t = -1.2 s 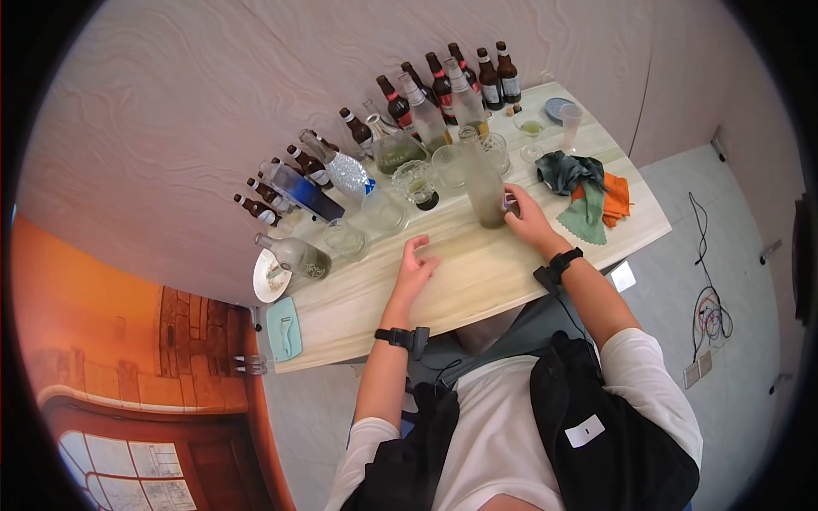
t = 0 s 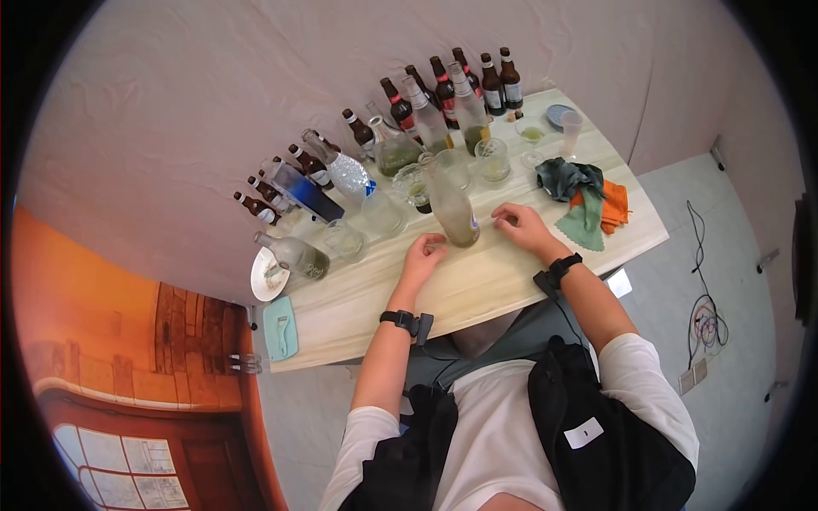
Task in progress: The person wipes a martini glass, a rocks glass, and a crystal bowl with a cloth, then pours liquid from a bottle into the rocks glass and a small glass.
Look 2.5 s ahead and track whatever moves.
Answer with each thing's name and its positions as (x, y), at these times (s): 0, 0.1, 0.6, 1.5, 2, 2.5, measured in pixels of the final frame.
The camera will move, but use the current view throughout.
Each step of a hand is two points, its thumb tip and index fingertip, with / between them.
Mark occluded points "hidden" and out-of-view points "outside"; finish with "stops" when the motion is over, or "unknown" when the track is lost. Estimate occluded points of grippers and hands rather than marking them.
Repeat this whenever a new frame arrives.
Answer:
clear glass bottle with yellowish liquid: (451, 206) (451, 206) (451, 206) (506, 126) (532, 59) (511, 66)
right hand: (500, 223)/(496, 218) (500, 223)/(496, 218) (469, 203)/(458, 173) (486, 86)/(495, 80) (517, 5)/(525, 8) (492, 19)/(507, 20)

